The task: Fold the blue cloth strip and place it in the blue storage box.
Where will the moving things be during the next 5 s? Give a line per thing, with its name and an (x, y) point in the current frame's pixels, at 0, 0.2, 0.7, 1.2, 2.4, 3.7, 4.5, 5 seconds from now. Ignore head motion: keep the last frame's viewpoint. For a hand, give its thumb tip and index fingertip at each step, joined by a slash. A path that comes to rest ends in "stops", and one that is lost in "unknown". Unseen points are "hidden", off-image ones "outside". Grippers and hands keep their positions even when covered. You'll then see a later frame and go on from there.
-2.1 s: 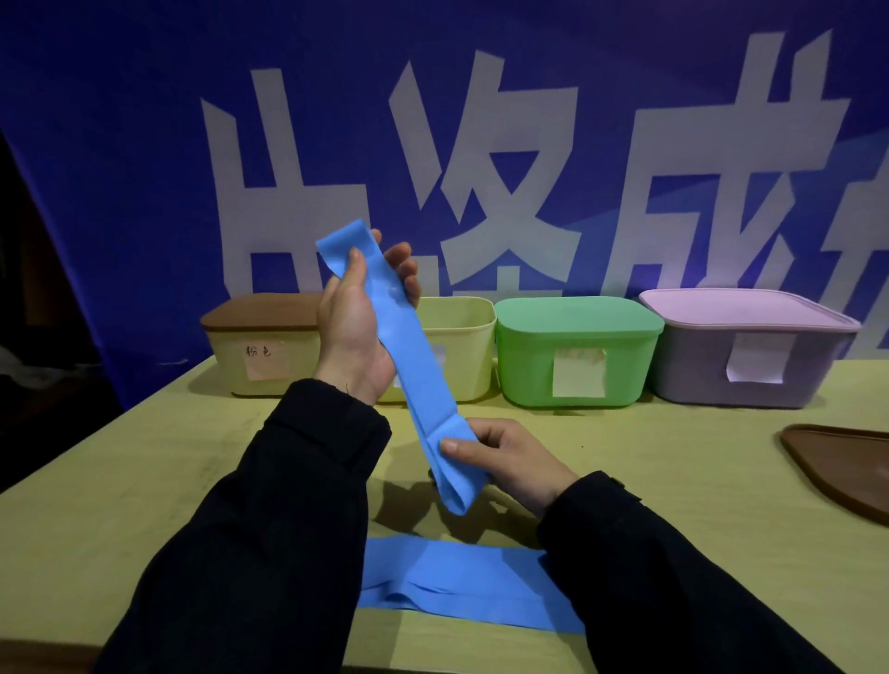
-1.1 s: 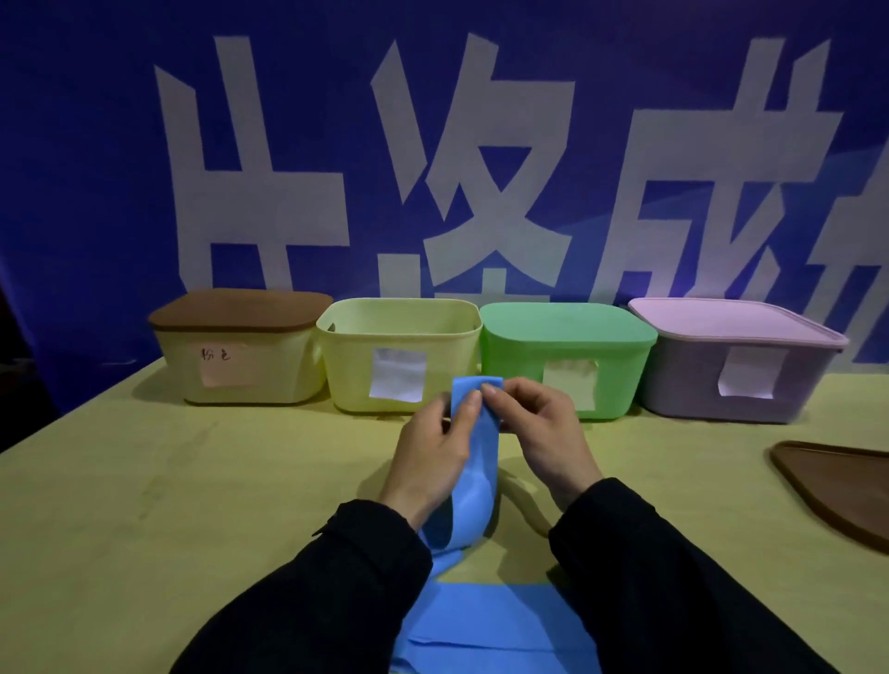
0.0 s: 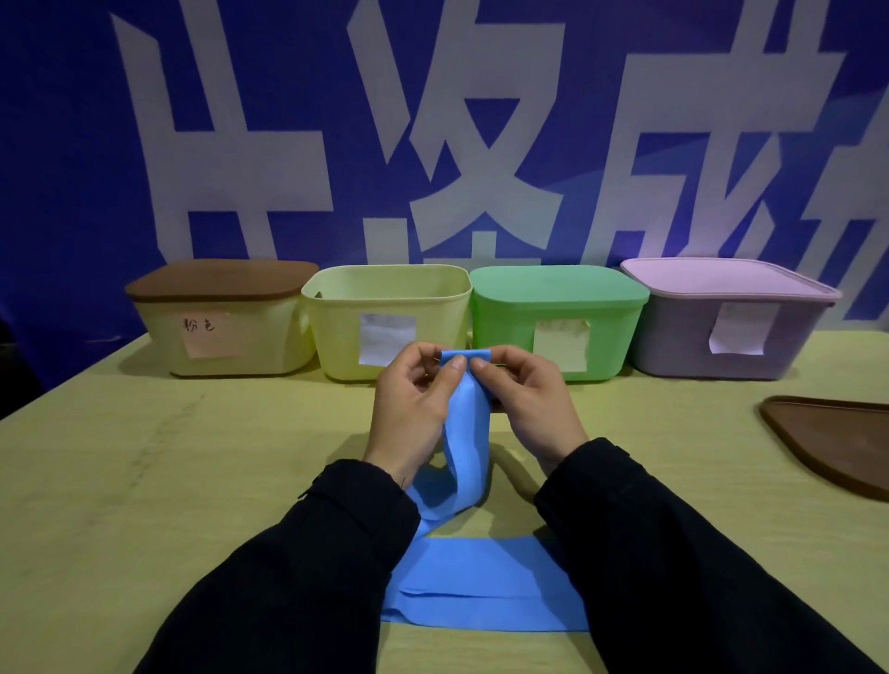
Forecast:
blue cloth strip: (467, 445) (468, 445) (467, 449) (459, 446) (457, 443) (457, 432) (471, 417) (509, 389)
left hand: (460, 360)/(456, 360) (458, 359)/(460, 362) (449, 363)/(460, 363) (448, 370)/(455, 367) (460, 363)/(457, 349) (451, 351)/(448, 337) (465, 355)/(483, 349) (465, 349)/(466, 331)
right hand: (475, 364)/(466, 369) (475, 363)/(468, 366) (472, 362)/(466, 363) (471, 369)/(467, 366) (471, 367)/(471, 361) (491, 344)/(487, 335) (478, 361)/(462, 347) (483, 367)/(489, 350)

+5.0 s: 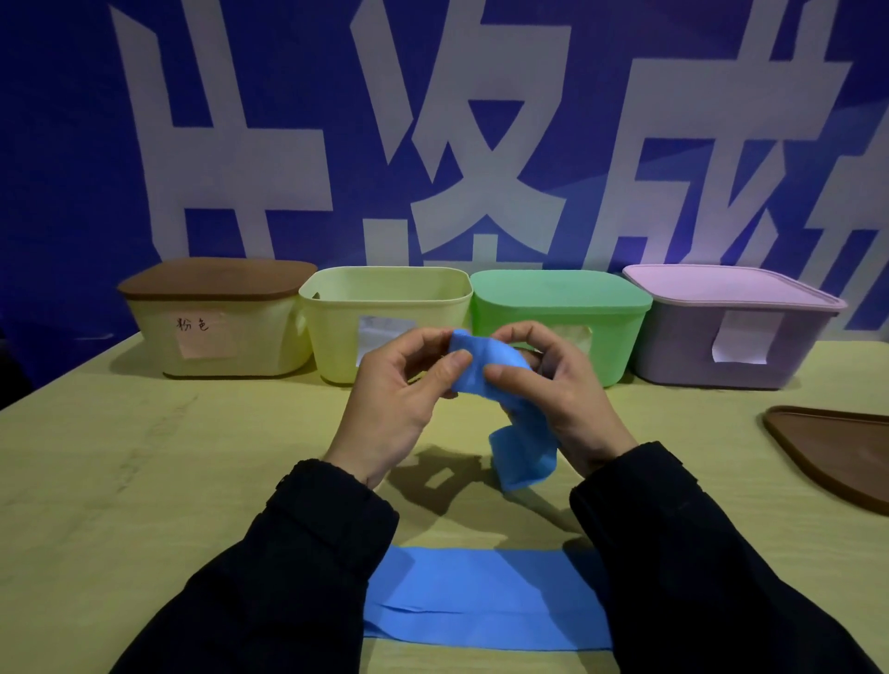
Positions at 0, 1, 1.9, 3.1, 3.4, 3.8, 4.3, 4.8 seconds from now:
blue cloth strip: (511, 396) (500, 389) (493, 393) (495, 396) (499, 394) (495, 394) (494, 393) (494, 387)
left hand: (466, 354)/(468, 336) (466, 359)/(484, 350) (469, 366)/(484, 347) (482, 365)/(484, 345) (473, 365)/(482, 342) (456, 353)/(469, 342) (468, 367)/(483, 353) (476, 368)/(475, 339)
right hand: (485, 373)/(491, 356) (483, 363)/(488, 362) (483, 364)/(486, 366) (479, 371)/(488, 376) (483, 366)/(499, 374) (483, 372)/(503, 385) (480, 370)/(491, 381) (487, 361)/(489, 365)

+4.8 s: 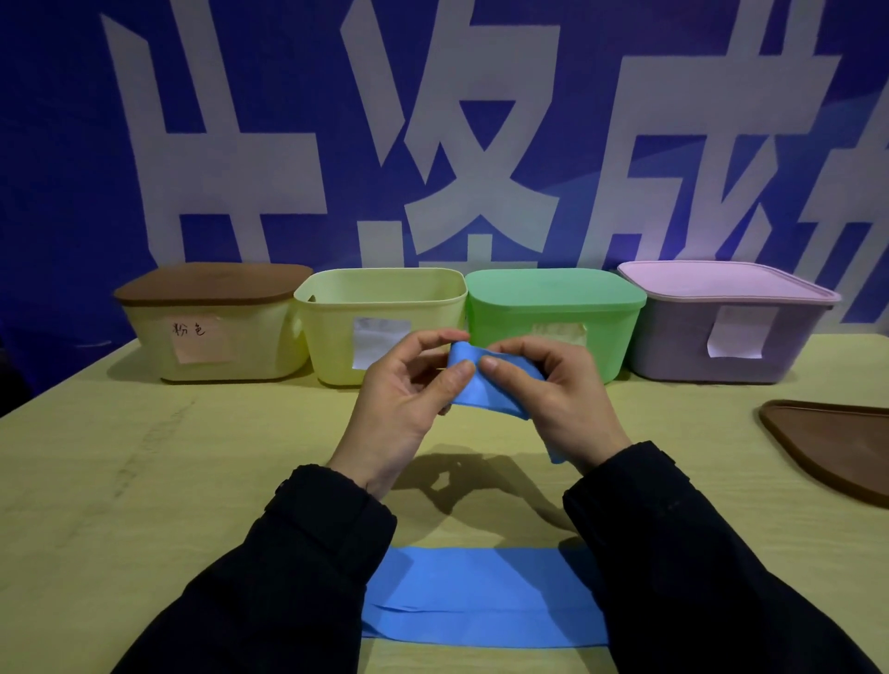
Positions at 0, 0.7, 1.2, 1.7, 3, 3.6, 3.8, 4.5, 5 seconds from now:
blue cloth strip: (486, 386) (495, 390) (488, 389) (484, 388) (480, 372) (481, 373) (473, 369) (479, 366) (480, 375)
left hand: (468, 367)/(467, 338) (469, 374)/(472, 347) (460, 370)/(469, 344) (458, 369)/(465, 338) (467, 363)/(455, 331) (474, 363)/(462, 342) (462, 359)/(445, 337) (472, 367)/(445, 344) (467, 366)/(471, 343)
right hand: (480, 360)/(482, 364) (485, 368)/(494, 367) (481, 370)/(492, 377) (482, 370)/(495, 380) (489, 355)/(492, 353) (486, 358)/(482, 350) (484, 365)/(478, 351) (501, 347)/(484, 355) (483, 359)/(474, 359)

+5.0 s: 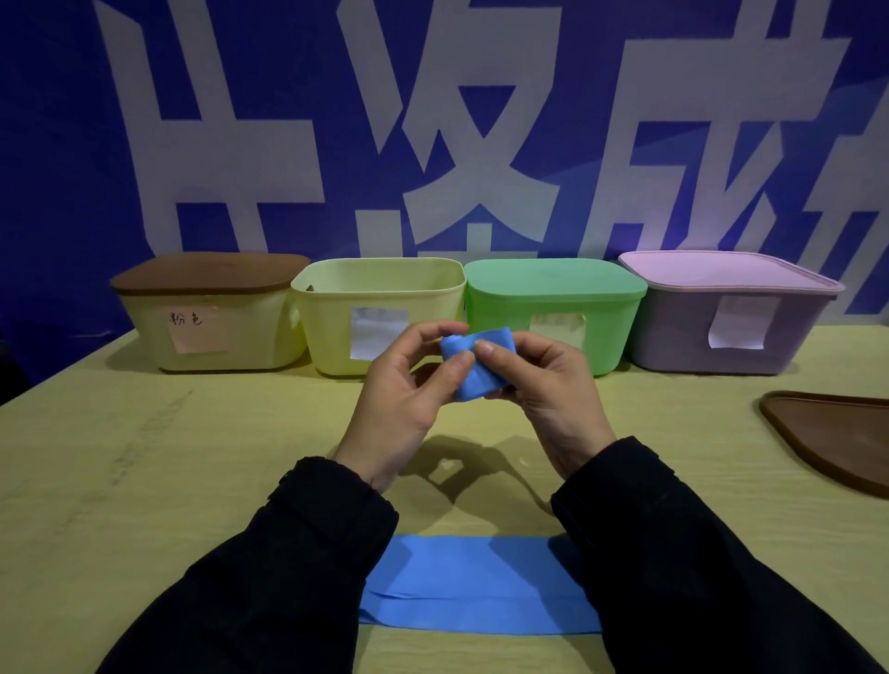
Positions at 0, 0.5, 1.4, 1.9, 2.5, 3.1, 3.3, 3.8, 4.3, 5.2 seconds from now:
blue cloth strip: (476, 364) (474, 356) (466, 360) (474, 369) (474, 360) (472, 370) (454, 360) (461, 358) (457, 355) (374, 252)
left hand: (463, 355)/(467, 331) (474, 358)/(445, 334) (475, 356)/(452, 332) (464, 349)/(465, 337) (479, 365)/(461, 345) (463, 367)/(474, 333) (455, 358)/(453, 335) (455, 357)/(460, 331) (459, 352)/(461, 336) (370, 247)/(360, 254)
right hand: (480, 348)/(471, 348) (497, 336)/(479, 337) (491, 342)/(487, 339) (488, 341)/(483, 352) (498, 335)/(498, 344) (483, 348)/(483, 353) (471, 358)/(469, 351) (475, 356)/(478, 347) (472, 361)/(487, 357) (383, 244)/(397, 252)

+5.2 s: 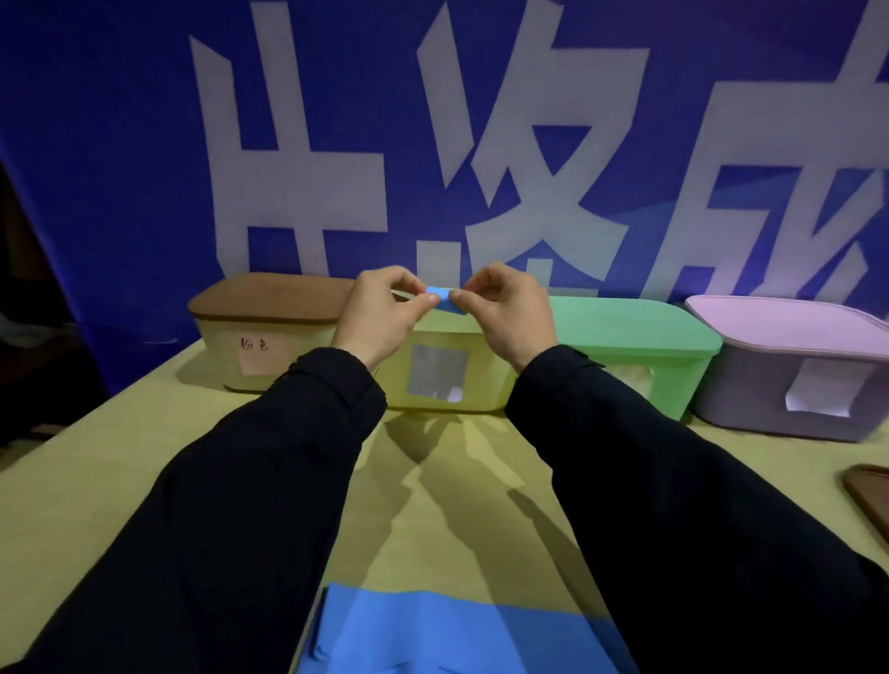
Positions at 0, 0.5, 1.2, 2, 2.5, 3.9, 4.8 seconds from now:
blue cloth strip: (472, 636) (472, 636) (435, 627) (443, 560) (561, 491) (492, 535) (493, 538)
left hand: (440, 293)/(429, 299) (433, 337)/(435, 348) (376, 576)/(316, 591) (367, 414)/(368, 425) (498, 327)/(516, 329) (517, 409)/(526, 411) (526, 421)/(530, 406)
right hand: (452, 290)/(465, 297) (447, 335)/(453, 340) (395, 507)/(405, 511) (471, 473)/(476, 480) (554, 401)/(546, 406) (547, 414)/(550, 416) (543, 419)/(544, 413)

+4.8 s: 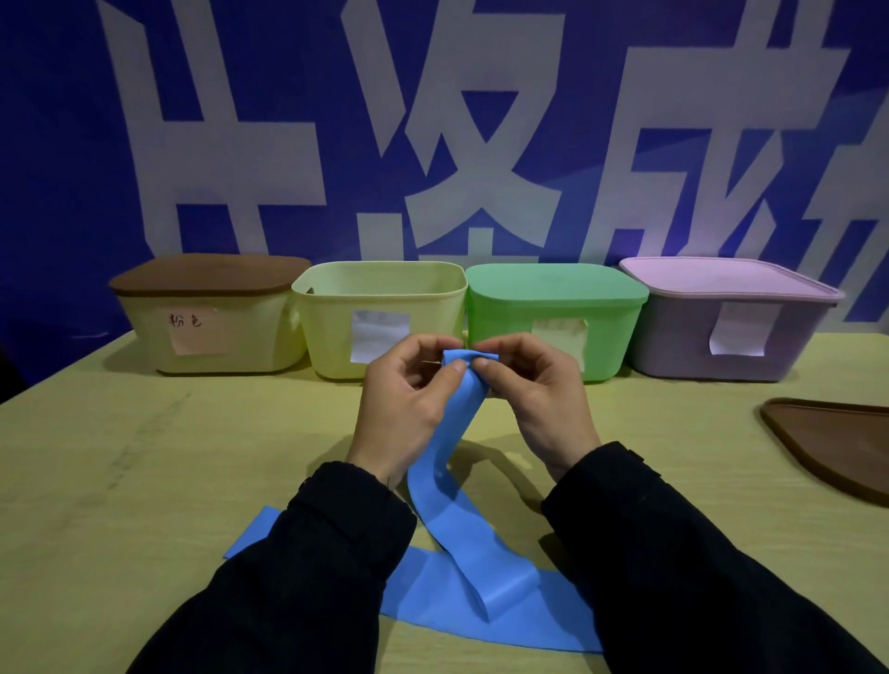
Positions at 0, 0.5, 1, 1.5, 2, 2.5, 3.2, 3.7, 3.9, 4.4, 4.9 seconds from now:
blue cloth strip: (432, 484) (432, 486) (434, 486) (438, 485) (440, 485) (441, 485) (448, 482) (478, 450) (438, 439) (464, 432) (509, 404)
left hand: (458, 364)/(461, 349) (452, 363)/(461, 350) (449, 359)/(455, 353) (453, 358)/(457, 353) (452, 355)/(454, 328) (454, 358)/(461, 350) (452, 359)/(457, 346) (455, 335)/(467, 365) (449, 344)/(456, 355) (469, 359)/(488, 357) (463, 353)/(464, 342)
right hand: (476, 362)/(473, 353) (471, 365)/(471, 350) (466, 371)/(466, 362) (470, 369)/(473, 357) (470, 365)/(472, 359) (470, 365)/(472, 358) (472, 368)/(476, 363) (484, 362)/(484, 356) (465, 381)/(460, 367) (489, 368)/(490, 356) (489, 368)/(473, 359)

